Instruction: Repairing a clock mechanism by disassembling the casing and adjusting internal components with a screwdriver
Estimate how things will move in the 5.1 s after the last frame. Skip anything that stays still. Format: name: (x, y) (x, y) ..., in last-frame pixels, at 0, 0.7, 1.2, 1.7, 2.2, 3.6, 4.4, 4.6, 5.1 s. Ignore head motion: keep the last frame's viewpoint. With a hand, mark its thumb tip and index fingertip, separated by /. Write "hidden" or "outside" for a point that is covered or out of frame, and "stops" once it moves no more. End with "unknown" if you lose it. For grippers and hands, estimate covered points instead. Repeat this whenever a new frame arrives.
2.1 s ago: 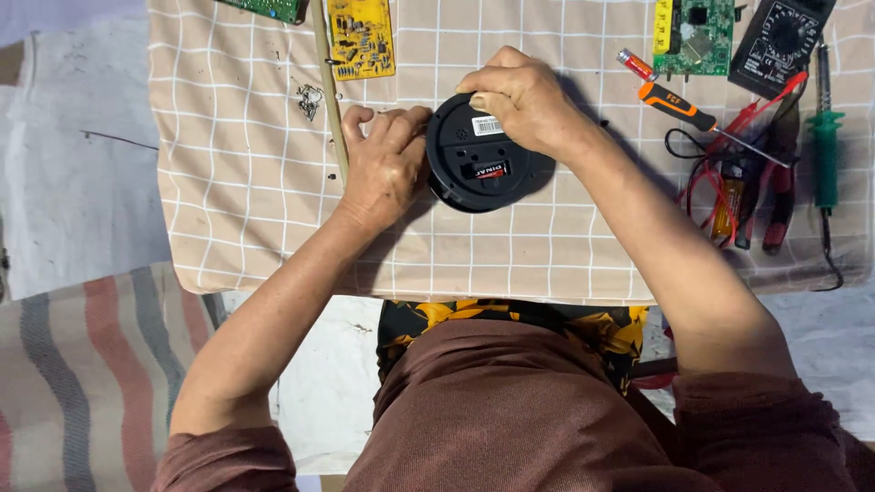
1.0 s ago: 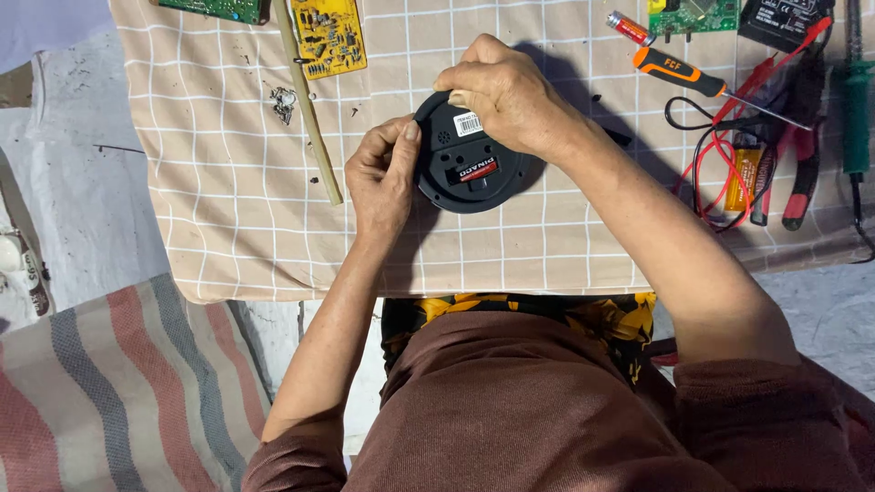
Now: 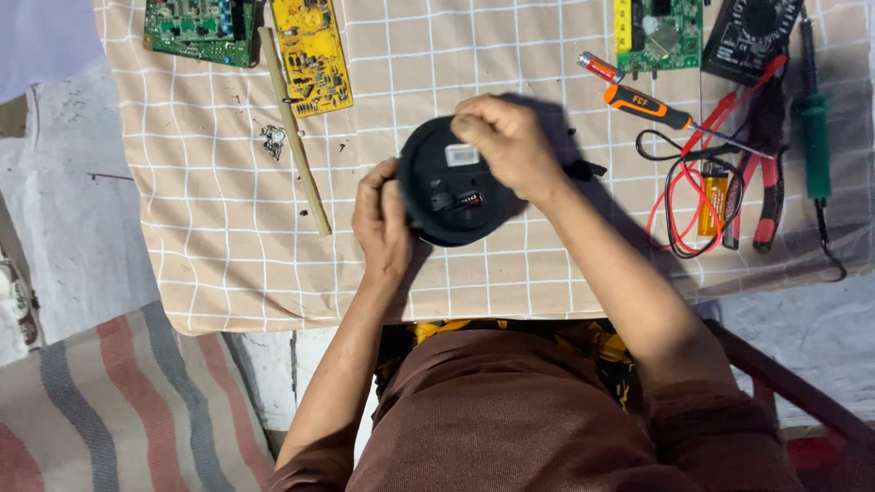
round black clock back cover: (459, 174) (491, 143) (545, 43) (544, 27) (538, 39) stops
round black clock body with mechanism: (457, 191) (460, 198) (483, 159) (483, 159) (487, 158) (466, 177) (468, 190) (468, 198) (453, 155)
left hand: (388, 185)/(389, 163) (387, 183)/(382, 156) (393, 184)/(392, 159) (406, 185)/(403, 164) (408, 186)/(407, 160) (432, 186)/(411, 147) (438, 207)/(421, 153) (438, 226)/(419, 151) (383, 212)/(392, 166)
right hand: (456, 118)/(456, 128) (491, 86)/(493, 93) (596, 22)/(581, 31) (590, 31)/(618, 4) (482, 217)/(490, 212) (507, 188)/(517, 167) (503, 201)/(516, 167) (503, 220)/(509, 177) (523, 199)/(510, 180)

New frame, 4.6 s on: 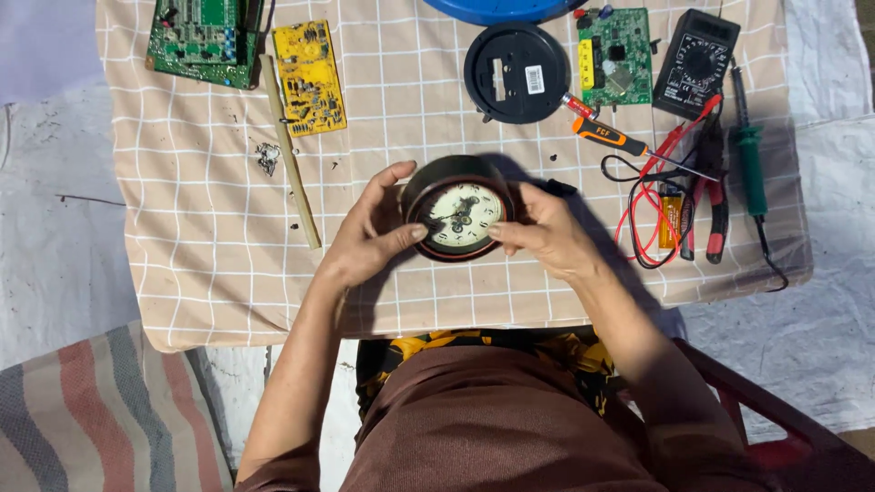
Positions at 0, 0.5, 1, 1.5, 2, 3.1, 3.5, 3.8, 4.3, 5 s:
round black clock body with mechanism: (457, 209) (444, 170) (443, 173) (447, 180) (420, 193) (416, 191) (415, 168) (409, 165) (403, 161) (390, 108)
orange and black screwdriver: (632, 145) (632, 145) (632, 145) (632, 145) (632, 145) (632, 145) (632, 145) (632, 145) (637, 139) (598, 31)
left hand: (430, 232)/(413, 164) (377, 222)/(388, 178) (411, 177)/(386, 148) (405, 171)/(397, 146) (344, 168)/(437, 147) (345, 142)/(430, 130) (333, 152)/(399, 132) (335, 148)/(395, 127) (325, 138)/(401, 120) (316, 69)/(386, 57)
right hand: (489, 231)/(493, 192) (507, 211)/(495, 192) (453, 232)/(458, 206) (465, 230)/(462, 224) (448, 247)/(449, 230) (420, 232)/(424, 150) (578, 130)/(587, 120) (654, 161)/(656, 148) (639, 156)/(640, 135) (572, 29)/(581, 24)

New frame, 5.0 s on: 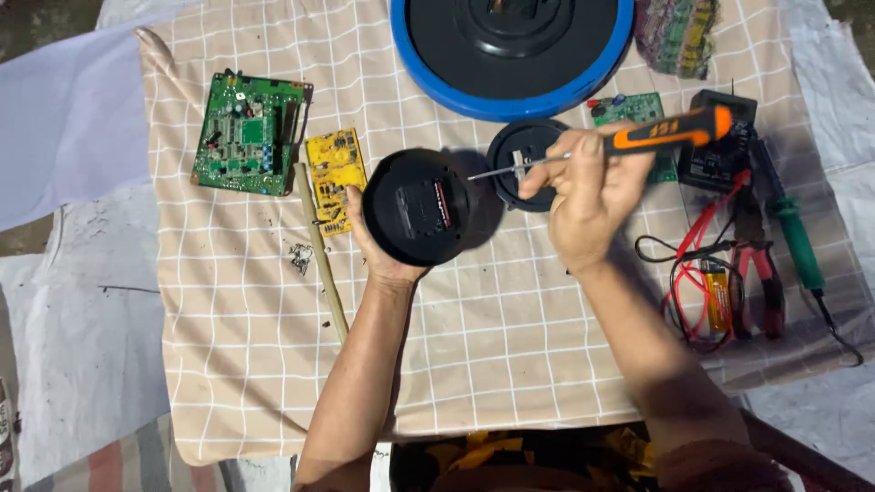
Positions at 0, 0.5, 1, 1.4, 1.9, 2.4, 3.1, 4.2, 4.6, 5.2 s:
round black clock body with mechanism: (416, 206) (430, 203) (434, 205) (435, 209) (417, 200) (435, 200) (427, 202) (424, 192) (430, 195) (437, 200)
orange and black screwdriver: (622, 142) (566, 190) (573, 177) (576, 180) (619, 193) (553, 239) (564, 242) (585, 174) (579, 217) (562, 231)
left hand: (345, 180)/(410, 160) (356, 176)/(418, 160) (362, 176)/(420, 163) (368, 175)/(426, 163) (356, 183)/(407, 162) (360, 172)/(421, 160) (355, 177)/(413, 158) (352, 177)/(407, 155) (363, 184)/(411, 158) (365, 175)/(427, 160)
right hand: (595, 140)/(602, 132) (533, 183)/(546, 177) (542, 171)/(550, 162) (550, 173)/(562, 164) (584, 179)/(597, 171) (524, 242)/(534, 224) (526, 240)/(538, 223) (574, 170)/(577, 161) (546, 220)/(556, 207) (531, 237)/(537, 218)

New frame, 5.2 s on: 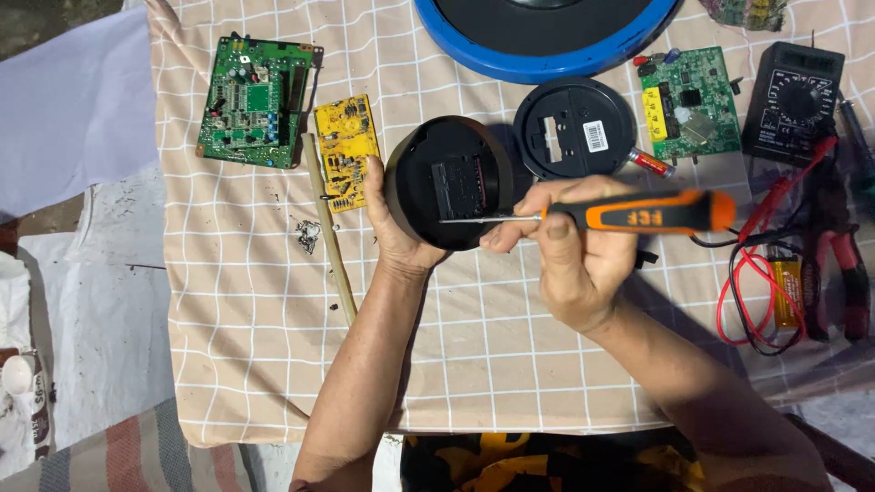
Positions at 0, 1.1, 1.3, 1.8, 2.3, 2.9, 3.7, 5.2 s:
round black clock body with mechanism: (448, 182) (481, 234) (481, 235) (482, 234) (478, 222) (442, 182) (454, 192) (437, 170)
orange and black screwdriver: (595, 215) (634, 163) (660, 141) (631, 128) (657, 175) (680, 149) (650, 138) (604, 147)
left hand: (367, 153)/(438, 136) (429, 170)/(507, 168) (432, 170)/(511, 169) (435, 170)/(514, 169) (420, 164)/(497, 155) (369, 165)/(425, 136) (381, 155)/(444, 141) (361, 155)/(415, 133)
right hand: (554, 223)/(563, 200) (605, 166)/(603, 153) (645, 139)/(624, 137) (636, 124)/(615, 128) (634, 175)/(629, 157) (656, 143)/(647, 134) (638, 135)/(632, 118) (585, 150)/(582, 147)

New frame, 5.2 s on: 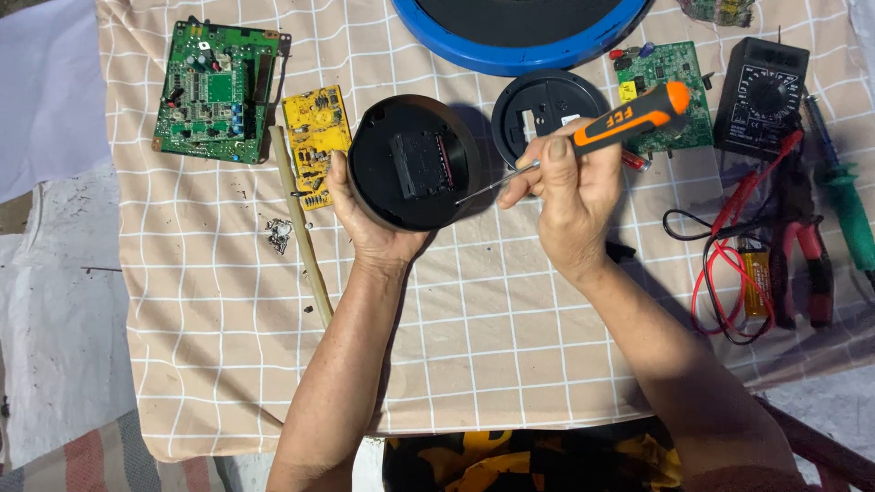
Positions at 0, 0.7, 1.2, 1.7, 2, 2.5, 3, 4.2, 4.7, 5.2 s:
round black clock body with mechanism: (413, 163) (440, 186) (464, 224) (448, 195) (428, 175) (433, 175) (431, 169) (464, 216) (468, 212) (458, 192)
orange and black screwdriver: (581, 139) (624, 161) (617, 199) (685, 134) (640, 162) (590, 164) (651, 139) (643, 167) (666, 167) (646, 185)
left hand: (333, 147)/(390, 125) (350, 152)/(436, 131) (381, 156)/(489, 161) (363, 158)/(444, 142) (352, 159)/(407, 126) (353, 145)/(410, 128) (352, 144)/(409, 126) (380, 153)/(483, 145) (396, 155)/(478, 153) (383, 150)/(459, 134)
right hand: (563, 141)/(559, 139) (612, 160)/(591, 154) (585, 201)/(591, 183) (681, 129)/(667, 120) (613, 157)/(597, 151) (567, 161)/(577, 148) (616, 141)/(588, 144) (613, 165)/(614, 143) (647, 166)/(647, 137) (622, 184)/(629, 154)

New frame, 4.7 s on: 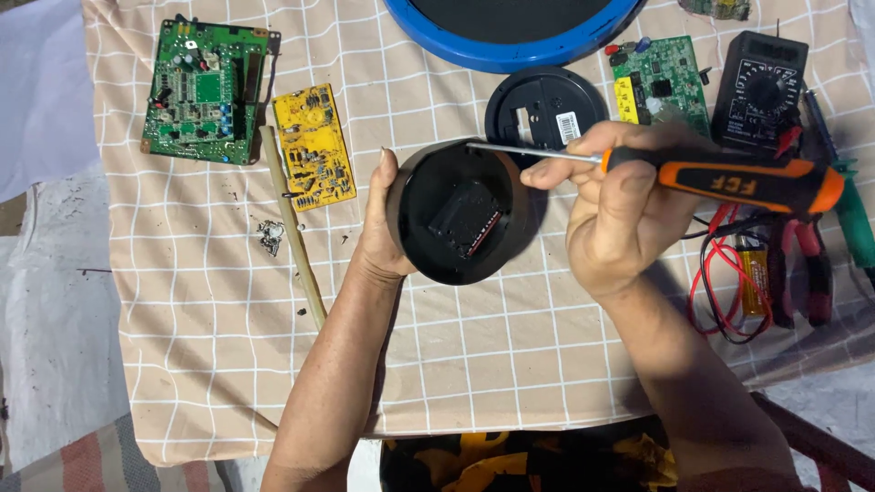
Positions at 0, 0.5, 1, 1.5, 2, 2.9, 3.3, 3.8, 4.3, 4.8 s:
round black clock body with mechanism: (458, 212) (447, 193) (412, 155) (411, 155) (415, 156) (459, 218) (467, 226) (467, 215) (466, 208) (463, 205)
orange and black screwdriver: (654, 167) (633, 185) (598, 134) (562, 135) (569, 129) (666, 122) (674, 103) (661, 94) (662, 94) (671, 90)
left hand: (383, 155)/(467, 152) (369, 151)/(447, 133) (333, 150)/(387, 111) (325, 138)/(385, 115) (329, 138)/(392, 118) (364, 159)/(476, 150) (399, 160)/(485, 163) (396, 156)/(474, 166) (396, 155)/(479, 152) (392, 156)/(474, 152)
right hand: (634, 166)/(634, 136) (608, 185)/(616, 154) (582, 134)/(575, 131) (556, 128)/(545, 135) (579, 105)/(559, 122) (657, 110)/(641, 105) (679, 95)/(654, 100) (698, 73)/(651, 86) (706, 61)/(665, 85) (713, 56)/(667, 87)

